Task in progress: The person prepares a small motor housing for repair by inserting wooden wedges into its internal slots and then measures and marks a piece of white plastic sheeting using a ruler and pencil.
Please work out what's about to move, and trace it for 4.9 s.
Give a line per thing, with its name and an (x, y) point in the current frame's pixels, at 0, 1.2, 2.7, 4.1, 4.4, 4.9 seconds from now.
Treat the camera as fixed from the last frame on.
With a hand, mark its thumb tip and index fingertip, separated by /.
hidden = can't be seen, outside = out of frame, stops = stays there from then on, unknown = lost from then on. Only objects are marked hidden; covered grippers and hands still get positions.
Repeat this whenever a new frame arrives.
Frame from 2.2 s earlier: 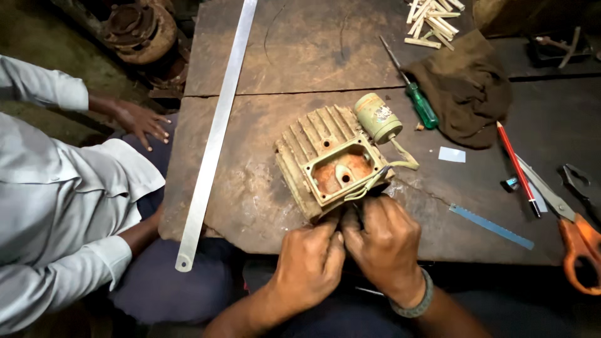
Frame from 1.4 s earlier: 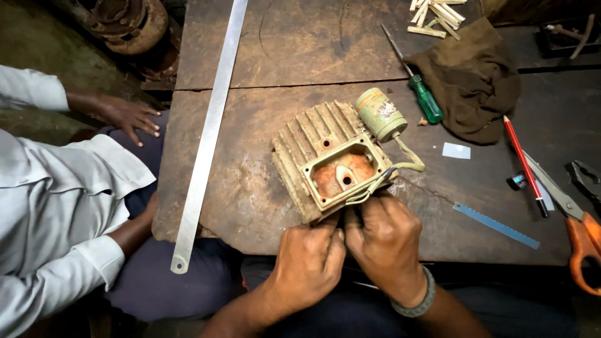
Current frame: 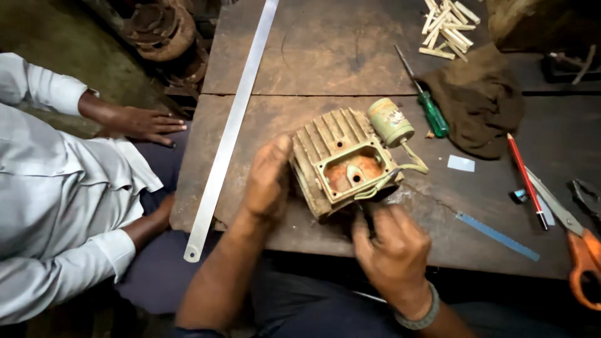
finned motor housing with capacitor: (344, 162) (332, 156) (333, 157) (337, 153) (339, 155) (344, 147)
left hand: (285, 139)/(311, 133) (279, 123)/(314, 121) (280, 123)/(314, 122) (285, 122)/(315, 124) stops
right hand: (360, 218)/(367, 211) (364, 205)/(372, 202) (356, 209)/(367, 206) (353, 207)/(363, 204) (351, 209)/(362, 200) (356, 200)/(367, 193)

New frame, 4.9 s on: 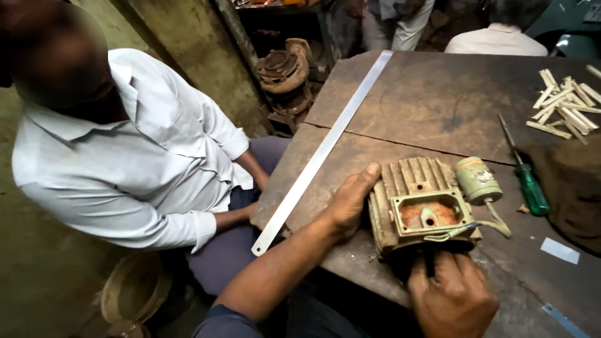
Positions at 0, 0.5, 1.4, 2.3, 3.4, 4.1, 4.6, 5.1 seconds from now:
finned motor housing with capacitor: (421, 205) (421, 208) (420, 204) (423, 200) (421, 206) (420, 208) (415, 215) (409, 212)
right hand: (421, 259)/(434, 256) (417, 267)/(432, 263) (416, 256)/(430, 254) (421, 257)/(437, 265) (416, 257)/(432, 259) (414, 263)/(433, 272) (413, 267)/(428, 274) (412, 267)/(425, 265)

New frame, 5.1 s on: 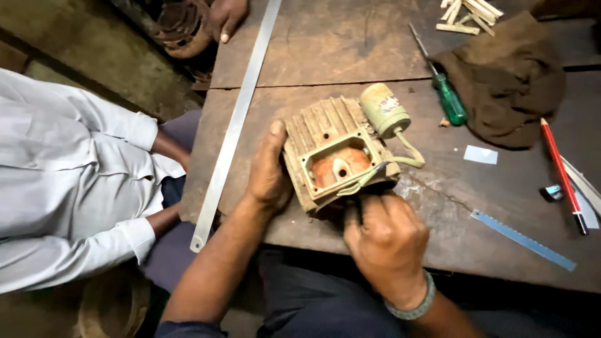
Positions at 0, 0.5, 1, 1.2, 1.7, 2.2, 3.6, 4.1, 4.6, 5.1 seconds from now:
finned motor housing with capacitor: (335, 155) (330, 153) (337, 139) (339, 137) (339, 140) (340, 142) (323, 157) (331, 155) (336, 146) (332, 158)
left hand: (277, 124)/(310, 121) (273, 121)/(310, 118) (274, 115)/(304, 118) (276, 115)/(307, 118) (277, 115)/(307, 121) (276, 118)/(306, 121) (265, 127)/(296, 120) (274, 128)/(301, 126) (275, 123)/(301, 121) (273, 134)/(299, 129)
right hand: (352, 211)/(363, 205) (349, 208)/(358, 204) (354, 199)/(363, 189) (361, 205)/(365, 185) (362, 197)/(368, 185) (357, 198)/(367, 192) (342, 211)/(352, 209) (347, 215)/(361, 215) (346, 210)/(365, 203) (345, 216)/(360, 213)

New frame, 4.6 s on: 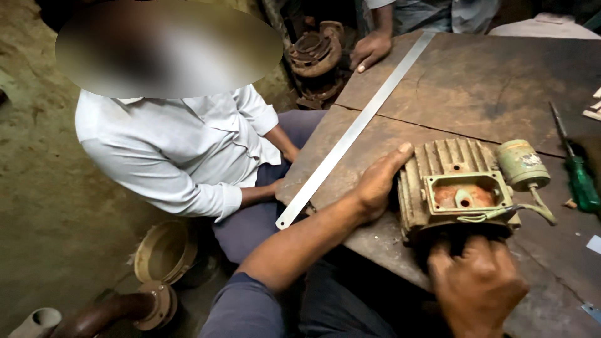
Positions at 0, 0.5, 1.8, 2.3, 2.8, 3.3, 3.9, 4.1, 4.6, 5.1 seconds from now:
finned motor housing with capacitor: (456, 188) (450, 196) (448, 198) (445, 194) (444, 199) (445, 201) (441, 188) (440, 191) (450, 202) (442, 201)
left hand: (405, 148)/(427, 155) (401, 156)/(422, 161) (394, 160)/(417, 165) (393, 156)/(420, 158) (389, 160)/(414, 163) (390, 160)/(415, 165) (390, 153)/(419, 155) (394, 154)/(421, 157) (397, 164)/(421, 175) (389, 161)/(414, 166)

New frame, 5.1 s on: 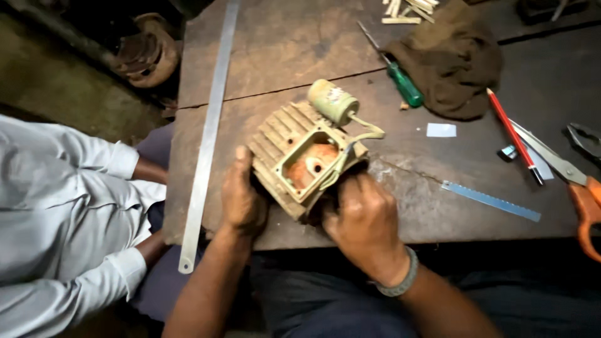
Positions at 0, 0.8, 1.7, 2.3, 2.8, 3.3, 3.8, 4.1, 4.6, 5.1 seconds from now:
finned motor housing with capacitor: (305, 160) (292, 161) (303, 157) (321, 160) (331, 164) (323, 165) (316, 164) (303, 166) (294, 165) (327, 153)
left hand: (239, 149)/(270, 138) (237, 146)/(268, 129) (241, 142)/(277, 130) (250, 152)/(278, 141) (249, 156)/(281, 149) (248, 150)/(281, 145) (246, 152)/(275, 145) (240, 150)/(271, 140) (235, 149)/(267, 138) (252, 150)/(275, 151)
right hand: (332, 207)/(346, 193) (332, 202)/(344, 189) (334, 205)/(347, 189) (335, 211)/(345, 189) (333, 206)/(343, 175) (331, 196)/(340, 184) (335, 199)/(347, 194) (334, 196)/(344, 187) (328, 193)/(336, 181) (328, 193)/(343, 183)

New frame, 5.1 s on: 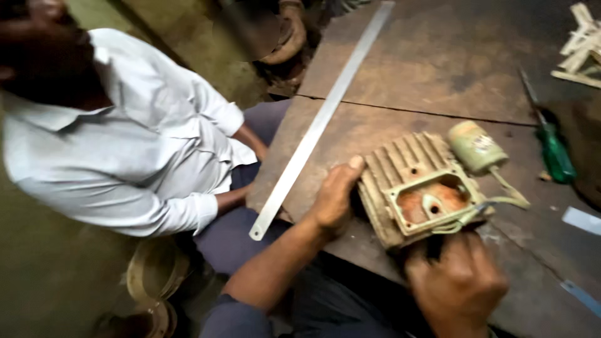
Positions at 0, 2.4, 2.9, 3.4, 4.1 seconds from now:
left hand: (355, 163)/(374, 171) (449, 282)/(460, 276) (477, 280)/(492, 266) (482, 291)/(501, 274) (511, 307)/(506, 300)

